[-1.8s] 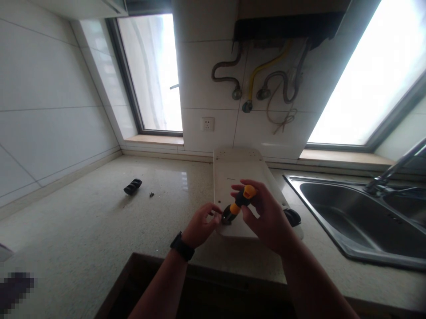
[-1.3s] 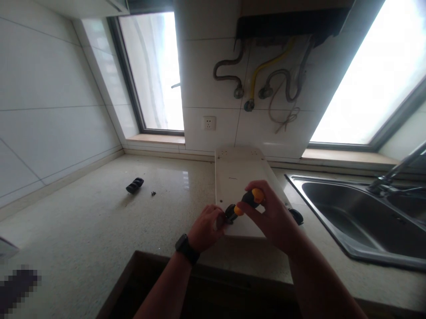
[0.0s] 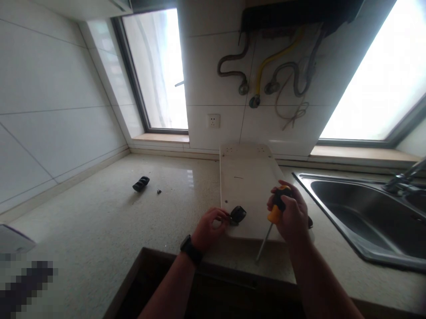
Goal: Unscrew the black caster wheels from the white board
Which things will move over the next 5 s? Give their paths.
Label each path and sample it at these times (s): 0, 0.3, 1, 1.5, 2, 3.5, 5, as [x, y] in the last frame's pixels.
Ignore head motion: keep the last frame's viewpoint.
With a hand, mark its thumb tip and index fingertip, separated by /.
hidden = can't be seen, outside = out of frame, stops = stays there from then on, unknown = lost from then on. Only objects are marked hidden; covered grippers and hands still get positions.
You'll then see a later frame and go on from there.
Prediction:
orange and black screwdriver: [276, 214] [275, 220] [274, 223] [273, 224] [273, 226] [261, 235] [235, 228]
small dark screw: [226, 219] [211, 205] [152, 193] [157, 192] hidden hidden hidden
left hand: [226, 223]/[228, 222] [209, 206]/[212, 204] [152, 195]/[152, 194] [156, 194]/[156, 192] [154, 197]/[152, 187] [215, 251]/[226, 235] [214, 247]/[221, 227]
right hand: [281, 196]/[281, 183] [279, 204]/[274, 193] [275, 206]/[273, 195] [274, 206]/[272, 196] [272, 207]/[270, 197] [268, 214]/[267, 206] [228, 235]/[233, 215]

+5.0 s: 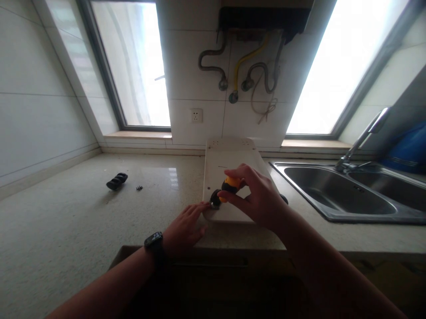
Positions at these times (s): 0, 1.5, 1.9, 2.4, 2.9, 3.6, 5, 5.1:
orange and black screwdriver: [228, 189] [231, 188] [230, 185] [224, 182] [223, 182] [226, 183] [220, 182] [220, 182]
left hand: [205, 227]/[211, 206] [227, 202]/[233, 195] [235, 200]/[223, 194] [228, 199]/[232, 194] [235, 200]/[228, 183] [227, 199]/[223, 193] [225, 202]/[225, 199] [226, 202]/[224, 199]
right hand: [221, 197]/[225, 177] [231, 198]/[216, 184] [224, 199]/[216, 172] [228, 190]/[212, 170] [215, 192]/[208, 166] [219, 178]/[219, 165] [215, 181]/[212, 168] [216, 182]/[212, 166]

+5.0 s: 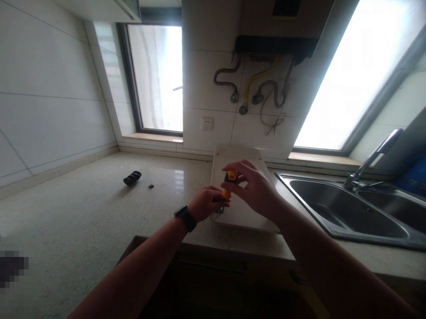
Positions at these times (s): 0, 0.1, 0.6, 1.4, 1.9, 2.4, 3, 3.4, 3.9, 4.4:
orange and black screwdriver: [228, 186] [228, 186] [229, 187] [233, 189] [230, 183] [235, 172] [237, 169] [239, 171] [250, 172] [276, 188]
black caster wheel: [218, 202] [218, 202] hidden hidden [219, 197] [220, 191] stops
left hand: [230, 205]/[230, 202] [231, 205]/[229, 202] [235, 210]/[228, 202] [236, 211]/[230, 207] [236, 205]/[226, 200] [229, 191]/[231, 187] [231, 188]/[231, 186] [234, 188]/[230, 186] [239, 189]/[235, 186] [220, 200]/[225, 204]
right hand: [224, 184]/[222, 173] [224, 185]/[222, 172] [224, 190]/[218, 166] [226, 190]/[222, 167] [232, 185]/[229, 167] [240, 169]/[236, 147] [237, 162]/[235, 144] [242, 166]/[235, 143] [253, 162]/[252, 145] [295, 172]/[297, 166]

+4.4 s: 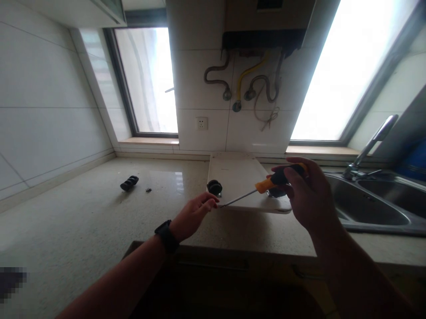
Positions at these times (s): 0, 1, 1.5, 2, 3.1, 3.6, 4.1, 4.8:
orange and black screwdriver: [268, 184] [272, 205] [291, 219] [296, 224] [282, 227] [273, 219] [238, 170] [218, 176]
small dark screw: [218, 206] [161, 195] [145, 192] [145, 191] hidden hidden hidden hidden
left hand: [213, 200]/[219, 203] [166, 194]/[167, 197] [147, 193]/[145, 194] [147, 191]/[144, 193] [205, 197]/[210, 191] [213, 184]/[212, 181] [212, 193]/[220, 199] [213, 203]/[215, 200]
right hand: [284, 167]/[287, 161] [298, 193]/[297, 186] [316, 208]/[318, 200] [320, 213]/[323, 206] [299, 212]/[307, 208] [290, 204]/[293, 199] [248, 157]/[253, 144] [216, 169]/[215, 153]

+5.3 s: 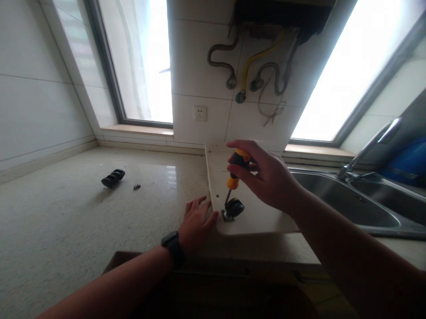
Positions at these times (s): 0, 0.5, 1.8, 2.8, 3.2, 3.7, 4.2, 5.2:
orange and black screwdriver: [234, 179] [228, 186] [228, 196] [232, 199] [236, 194] [236, 191] [239, 197] [235, 192]
left hand: [216, 212]/[215, 203] [217, 213]/[215, 203] [214, 213]/[216, 206] [230, 210]/[233, 209] [235, 209]/[227, 208] [232, 205]/[232, 190] [236, 205]/[239, 206] [222, 224]/[223, 202]
right hand: [228, 170]/[226, 149] [223, 180]/[219, 159] [218, 195]/[221, 175] [225, 196]/[218, 178] [245, 187]/[230, 164] [236, 189]/[234, 160] [231, 195]/[237, 180] [235, 189]/[240, 165]

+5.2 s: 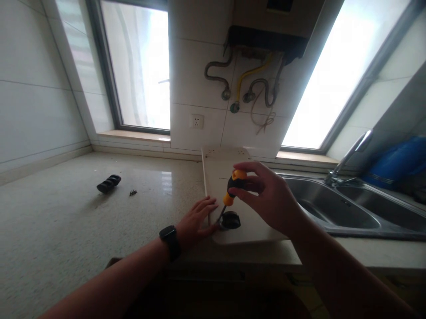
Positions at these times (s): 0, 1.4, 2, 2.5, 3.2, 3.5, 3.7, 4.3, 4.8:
orange and black screwdriver: [230, 195] [232, 196] [230, 198] [234, 197] [234, 196] [232, 200] [230, 202] [229, 203] [233, 198]
right hand: [230, 192]/[234, 170] [230, 191]/[234, 170] [222, 192]/[229, 183] [228, 190]/[234, 172] [226, 188]/[239, 182] [234, 198]/[232, 178] [235, 204]/[229, 189] [237, 203]/[225, 194] [229, 192]/[239, 186]

